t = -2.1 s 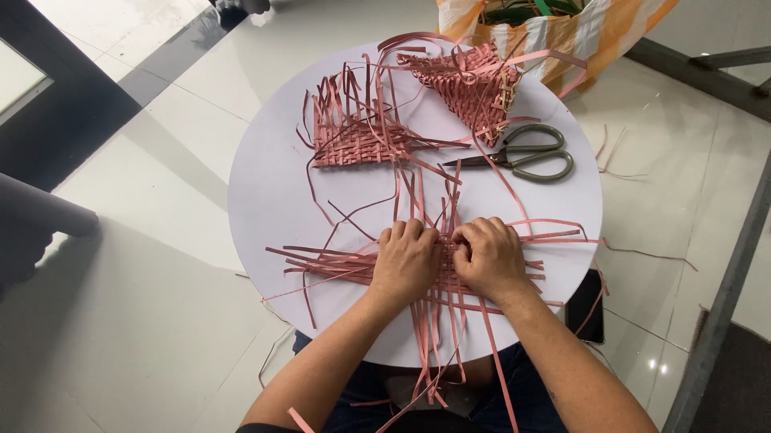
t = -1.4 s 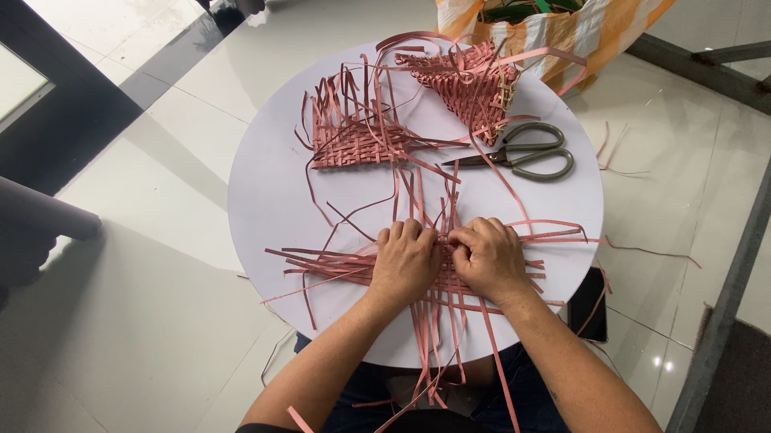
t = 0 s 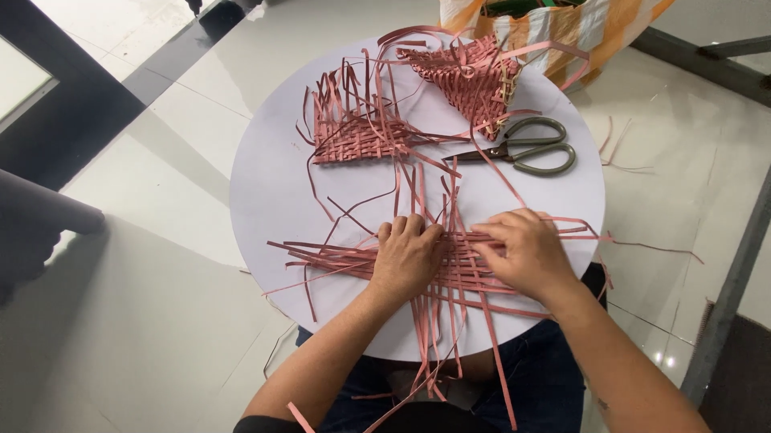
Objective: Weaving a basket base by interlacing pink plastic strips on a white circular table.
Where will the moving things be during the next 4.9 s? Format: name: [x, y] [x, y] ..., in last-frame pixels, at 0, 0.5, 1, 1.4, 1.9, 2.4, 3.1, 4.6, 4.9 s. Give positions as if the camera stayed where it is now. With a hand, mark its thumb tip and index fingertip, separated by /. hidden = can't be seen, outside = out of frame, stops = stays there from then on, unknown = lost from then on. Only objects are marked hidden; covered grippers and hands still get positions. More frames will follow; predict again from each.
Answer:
right hand: [476, 247]/[472, 231] [485, 276]/[482, 254] [476, 270]/[474, 239] [469, 241]/[467, 226] [488, 225]/[484, 228] [475, 230]/[471, 234] [467, 256]/[462, 232] [475, 293]/[463, 265] [475, 291]/[461, 265]

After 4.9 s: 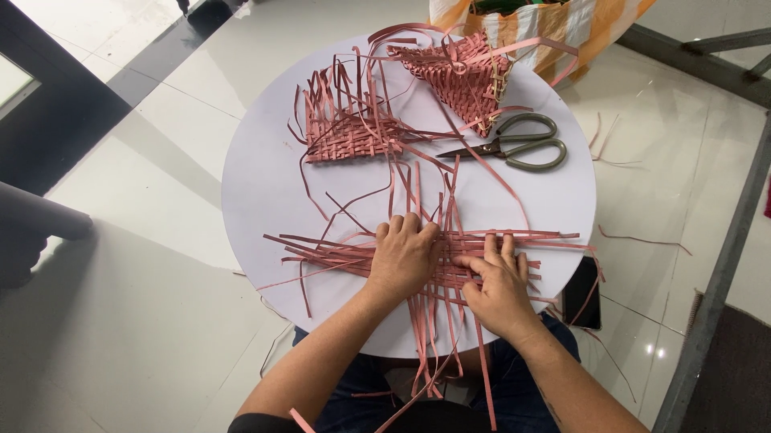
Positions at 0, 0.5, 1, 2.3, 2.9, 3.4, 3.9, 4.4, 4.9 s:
left hand: [439, 246]/[431, 240] [439, 243]/[441, 234] [449, 253]/[447, 234] [463, 255]/[458, 230] [466, 260]/[457, 231] [450, 271]/[450, 265] [425, 289]/[430, 287] [421, 285]/[428, 283] [422, 282]/[423, 263]
right hand: [469, 287]/[454, 262] [471, 284]/[464, 256] [468, 278]/[470, 262] [468, 317]/[472, 295] [468, 303]/[472, 292] [465, 293]/[463, 287] [457, 301]/[457, 292] [450, 287]/[455, 282] [456, 282]/[455, 260]

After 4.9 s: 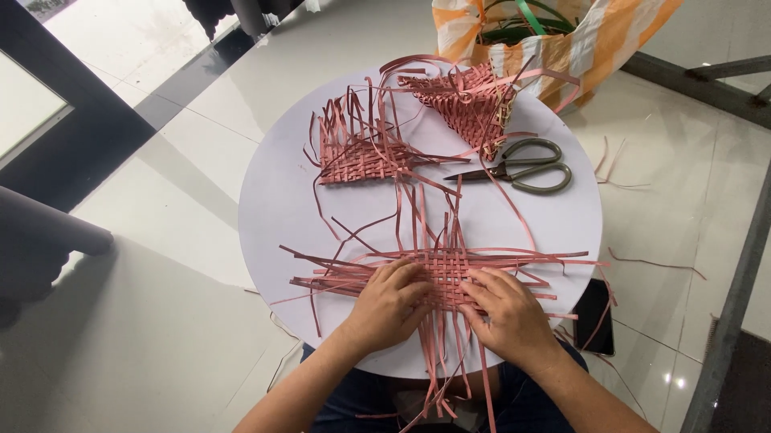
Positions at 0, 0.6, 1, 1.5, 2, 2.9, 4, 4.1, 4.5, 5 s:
left hand: [429, 304]/[431, 285] [418, 263]/[419, 256] [416, 261]/[413, 258] [418, 262]/[419, 255] [420, 260]/[421, 255] [455, 267]/[453, 261] [436, 298]/[428, 262] [436, 294]/[423, 251] [428, 277]/[423, 252] [426, 280]/[422, 265]
right hand: [463, 305]/[462, 283] [437, 257]/[429, 248] [442, 257]/[442, 245] [444, 257]/[444, 253] [458, 254]/[459, 243] [476, 262]/[473, 254] [443, 265]/[440, 247] [443, 264]/[441, 246] [445, 268]/[440, 250] [447, 270]/[444, 261]

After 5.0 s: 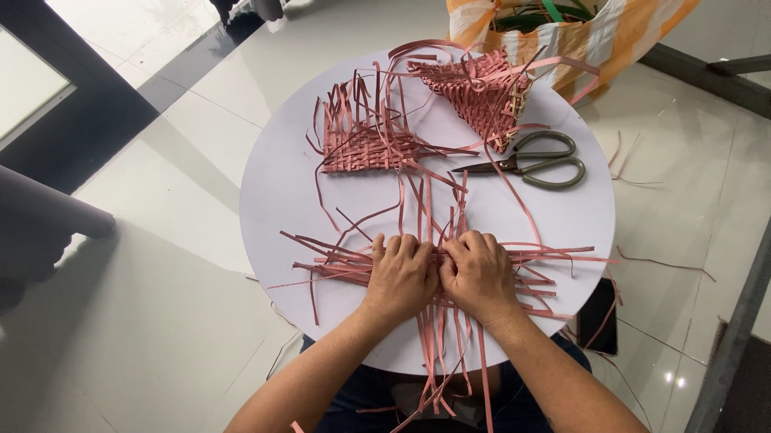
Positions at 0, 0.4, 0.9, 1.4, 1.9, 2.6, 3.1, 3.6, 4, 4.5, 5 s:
loose pink plastic strip: [401, 185] [401, 185] [401, 185] [409, 175] [407, 170] [402, 185] [380, 176] [385, 107] [455, 194] [473, 217] [521, 218]
left hand: [430, 273]/[426, 257] [431, 251]/[438, 244] [402, 154]/[402, 159] [425, 164]/[410, 175] [414, 170]/[406, 176] [392, 189]/[391, 187] [378, 183]/[379, 179] [372, 105]/[357, 103] [447, 198]/[434, 201] [457, 221]/[447, 219] [462, 264]/[461, 248]
right hand: [451, 264]/[448, 254] [446, 256]/[449, 255] [448, 263]/[449, 249] [450, 265]/[449, 251] [449, 263]/[449, 249] [448, 263]/[449, 249] [447, 265]/[448, 249] [446, 263]/[447, 249] [444, 258]/[451, 246] [493, 232]/[497, 211] [515, 217]/[512, 212]

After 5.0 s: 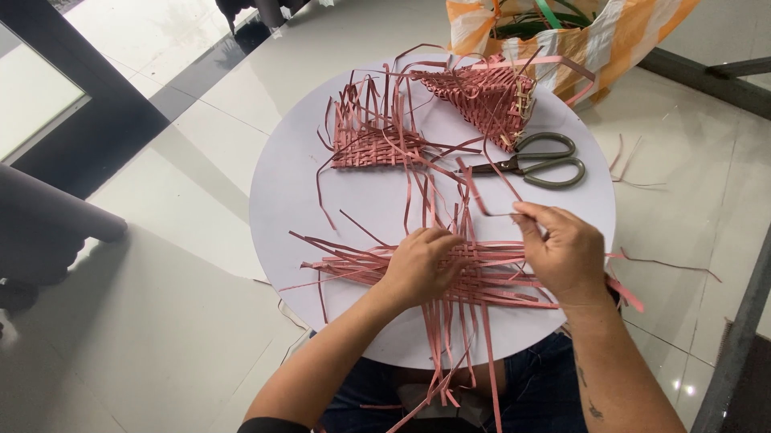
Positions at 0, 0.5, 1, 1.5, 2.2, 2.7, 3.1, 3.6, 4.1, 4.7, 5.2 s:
loose pink plastic strip: [523, 215] [545, 191] [544, 217] [544, 217] [544, 217] [544, 217] [546, 214] [553, 230] [555, 239] [555, 226] [566, 227]
left hand: [466, 261]/[465, 246] [473, 303]/[463, 257] [473, 303]/[470, 257] [475, 303]/[477, 257] [471, 290]/[485, 249] [468, 276]/[476, 255] [465, 277]/[463, 263] [462, 274]/[476, 251] stops
right hand: [517, 214]/[514, 209] [541, 190]/[538, 182] [489, 293]/[487, 278] [490, 292]/[482, 282] [470, 309]/[479, 281] [495, 255]/[493, 239] [475, 235]/[472, 221] [490, 230]/[488, 232] [490, 223]/[490, 229] [484, 230]/[489, 231] [489, 224]/[481, 227]

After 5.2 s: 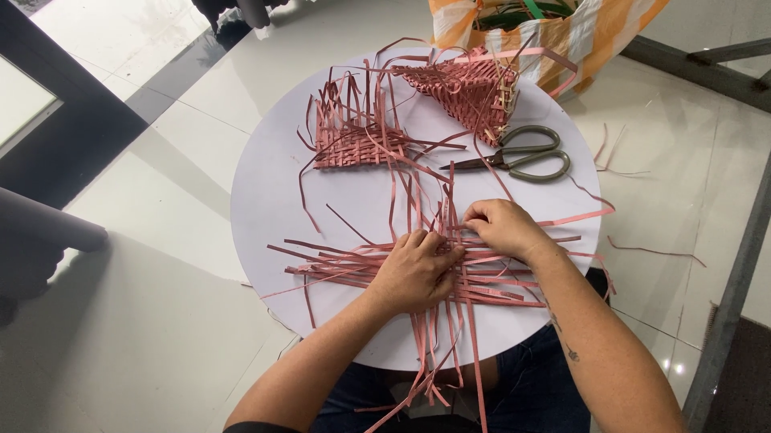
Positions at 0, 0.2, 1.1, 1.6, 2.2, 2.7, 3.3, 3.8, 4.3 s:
loose pink plastic strip: [549, 224] [547, 221] [541, 241] [540, 232] [541, 232] [541, 221] [539, 218] [538, 222] [555, 217]
left hand: [449, 277]/[459, 253] [448, 277]/[458, 255] [440, 259]/[429, 250] [444, 222]/[444, 211] [440, 229]/[443, 223] [432, 231]/[444, 222] [428, 229]/[434, 223] [427, 229]/[428, 229] [431, 234]/[430, 231]
right hand: [472, 224]/[463, 227] [467, 223]/[460, 226] [458, 222]/[455, 224] [466, 227]/[461, 229] [463, 225]/[456, 226] [460, 223]/[457, 219] [456, 224]/[454, 221] [450, 228]/[450, 222] [463, 227]/[469, 235]

